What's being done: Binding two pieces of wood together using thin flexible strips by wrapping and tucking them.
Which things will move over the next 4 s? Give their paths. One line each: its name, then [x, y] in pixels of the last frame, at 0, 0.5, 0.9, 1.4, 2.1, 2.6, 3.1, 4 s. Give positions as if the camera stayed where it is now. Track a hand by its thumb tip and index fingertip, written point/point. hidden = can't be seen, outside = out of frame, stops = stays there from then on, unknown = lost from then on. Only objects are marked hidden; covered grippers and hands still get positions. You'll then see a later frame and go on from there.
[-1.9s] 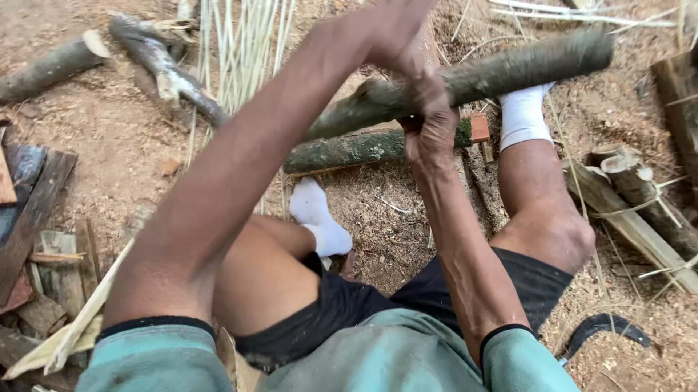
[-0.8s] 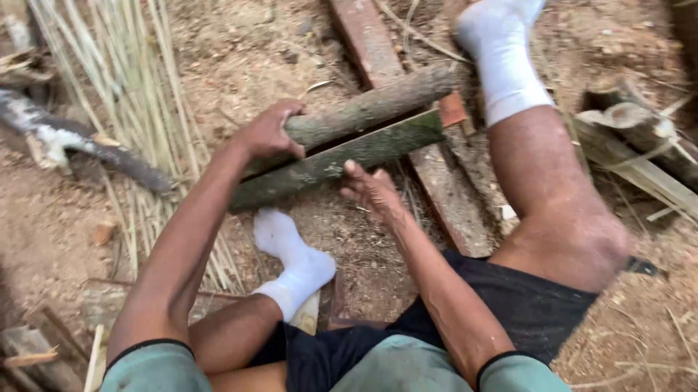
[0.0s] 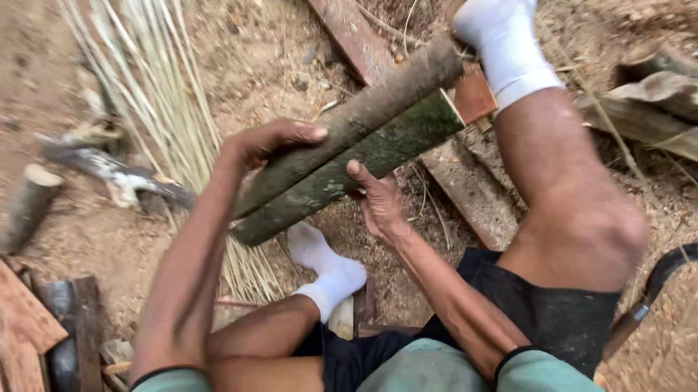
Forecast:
round grey-barked log: [344, 127] outside [403, 389] [369, 309] [364, 277] [371, 275] [330, 266] [361, 276]
mossy green split wood: [349, 169] outside outside [405, 349] [400, 312] [404, 323] [370, 301] [393, 320]
left hand: [318, 134]/[323, 135] outside/[413, 366] [415, 368]/[384, 307] [387, 280]/[387, 267] [357, 255]/[369, 258] [362, 264]/[380, 266] [321, 254]/[314, 256] [356, 252]/[372, 249]
right hand: [348, 169]/[362, 157] outside outside outside [545, 177]/[541, 177] [570, 231]/[568, 222] [543, 234]/[553, 227] [504, 326]/[491, 314]

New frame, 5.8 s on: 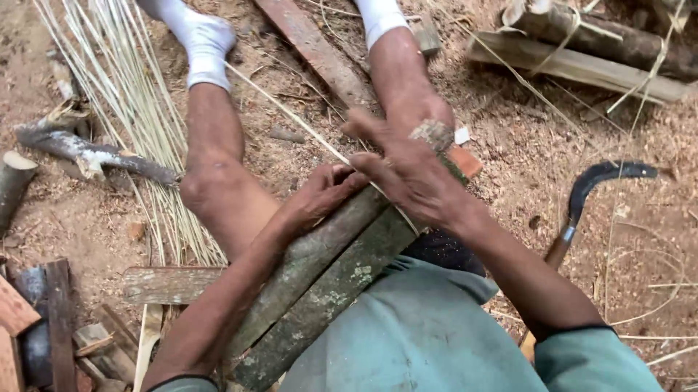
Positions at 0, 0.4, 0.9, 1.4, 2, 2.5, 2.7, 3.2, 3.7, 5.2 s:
round grey-barked log: [322, 242] [334, 231] [345, 213] [305, 228] [329, 209] [325, 217] [328, 215] [326, 224] [305, 249] [299, 235]
mossy green split wood: [344, 283] [346, 273] [352, 261] [322, 262] [335, 252] [325, 250] [328, 248] [334, 253] [322, 276] [310, 264]
thin pale binding strip: [322, 142] [343, 151] [338, 139] [329, 137] [343, 147] [346, 152] [349, 151] [368, 168] [382, 163] [390, 170]
left hand: [364, 181]/[368, 187] [358, 173]/[363, 184] [324, 111]/[345, 124] [343, 67]/[359, 98] [346, 135]/[350, 151] [364, 172]/[363, 165] [362, 170]/[362, 163] [368, 174]/[362, 170] [384, 186]/[381, 179] [380, 166]/[370, 163]
right hand: [358, 158]/[343, 130] [416, 127]/[395, 167] [377, 247]/[386, 247] [360, 178]/[372, 210] [364, 246]/[385, 248] [367, 248]/[386, 246] [393, 226]/[404, 238] [404, 211]/[411, 210] [422, 157]/[343, 151] [408, 178]/[424, 192]

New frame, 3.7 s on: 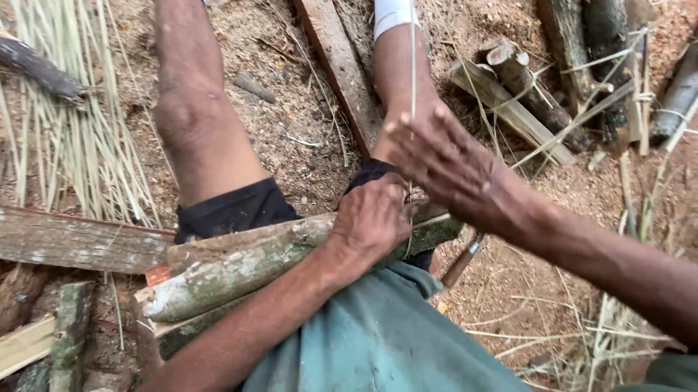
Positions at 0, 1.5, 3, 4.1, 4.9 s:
round grey-barked log: [289, 250] [291, 234] [300, 230] [305, 229] [304, 234]
mossy green split wood: [305, 285] [300, 272] [304, 270] [310, 265] [321, 264]
thin pale binding strip: [411, 185] [430, 200] [439, 206] [425, 223] [436, 213]
left hand: [402, 207]/[398, 199] [410, 188]/[403, 182] [413, 194]/[406, 185] [413, 201]/[405, 182] [407, 213]/[414, 197]
right hand: [450, 193]/[388, 162] [465, 219]/[464, 233] [491, 223]/[503, 231] [454, 264]/[467, 267] [496, 247]/[474, 230]

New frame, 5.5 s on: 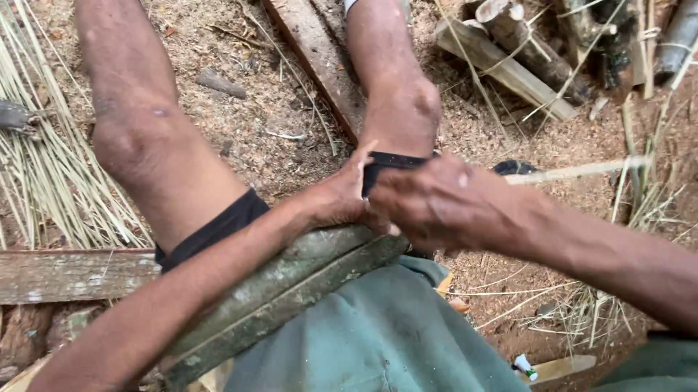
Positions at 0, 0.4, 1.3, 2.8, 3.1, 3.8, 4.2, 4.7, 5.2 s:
round grey-barked log: [289, 267] [304, 255] [333, 249] [360, 237] [338, 228] [347, 241] [362, 241] [353, 233] [369, 234]
mossy green split wood: [300, 299] [320, 284] [353, 296] [380, 249] [363, 243] [374, 259] [385, 261] [375, 256] [383, 263]
thin pale binding strip: [393, 226] [401, 194] [425, 216] [515, 271] [476, 242] [443, 233] [472, 231] [463, 218] [479, 226]
left hand: [386, 235]/[384, 147] [402, 245]/[375, 161] [382, 243]/[373, 183] [427, 272]/[475, 207] [421, 269]/[474, 204] [467, 240]/[461, 226] [474, 242]/[472, 221] [476, 212]/[469, 203] [507, 207]/[492, 196]
right hand: [391, 199]/[397, 207] [375, 129]/[382, 117] [454, 241]/[457, 257] [533, 349]/[535, 316] [492, 326]/[493, 313] [470, 238]/[461, 227] [517, 231]/[508, 219] [476, 229]/[473, 221] [466, 230]/[470, 221]

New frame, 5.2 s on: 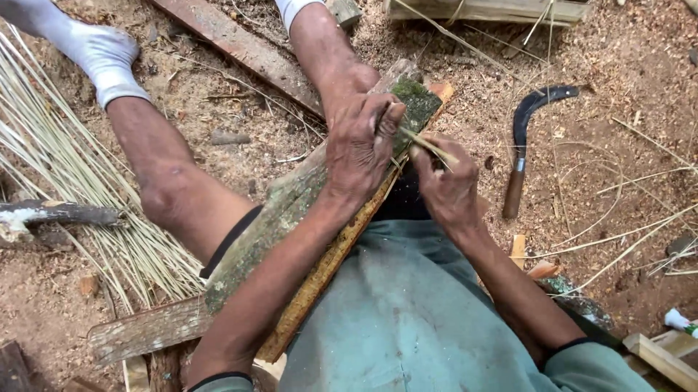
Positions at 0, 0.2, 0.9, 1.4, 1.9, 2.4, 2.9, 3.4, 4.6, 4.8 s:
round grey-barked log: [297, 183] [298, 184] [302, 186] [298, 196] [302, 186] [311, 185] [339, 162] [323, 178] [296, 182] [297, 182]
mossy green split wood: [322, 201] [325, 200] [327, 204] [322, 210] [327, 205] [331, 195] [353, 180] [345, 190] [318, 196] [319, 198]
thin pale binding strip: [410, 138] [408, 138] [415, 163] [400, 194] [403, 179] [405, 168] [446, 177] [439, 179] [408, 164] [408, 159]
left hand: [396, 108]/[396, 107] [402, 110]/[400, 106] [410, 147]/[411, 138] [400, 174]/[404, 167] [403, 222]/[407, 143] [387, 204]/[400, 128] [390, 206]/[427, 125] [423, 189]/[422, 171] [408, 164]/[400, 160] [404, 160]/[399, 159]
right hand: [413, 149]/[417, 140] [398, 181]/[412, 157] [402, 217]/[402, 226] [407, 266]/[405, 279] [407, 242]/[392, 224] [399, 235]/[391, 229] [487, 242]/[478, 249] [518, 123]/[502, 111] [427, 142]/[426, 133] [427, 141]/[428, 135]

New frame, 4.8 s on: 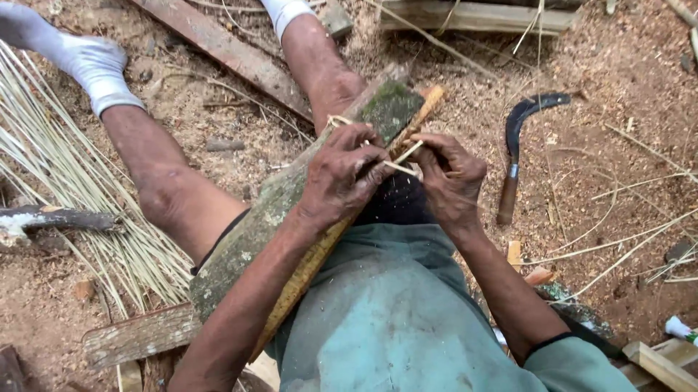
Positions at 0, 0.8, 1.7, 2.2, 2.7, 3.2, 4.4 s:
round grey-barked log: [286, 185] [285, 189] [288, 181] [287, 181] [293, 184] [243, 196] [189, 260]
mossy green split wood: [308, 201] [307, 202] [309, 199] [311, 196] [311, 216] [264, 213] [249, 225]
thin pale binding strip: [395, 163] [391, 162] [396, 156] [398, 157] [396, 192] [315, 176] [313, 391]
left hand: [391, 164]/[387, 163] [388, 162]/[384, 162] [391, 160]/[386, 161] [394, 159]/[386, 163] [400, 174]/[398, 122] [278, 308]/[262, 260] outside
right hand: [414, 146]/[415, 140] [396, 153]/[386, 155] [392, 179]/[409, 157] [385, 207]/[385, 210] [445, 247]/[443, 245] [456, 150]/[452, 141] [337, 196]/[344, 191]

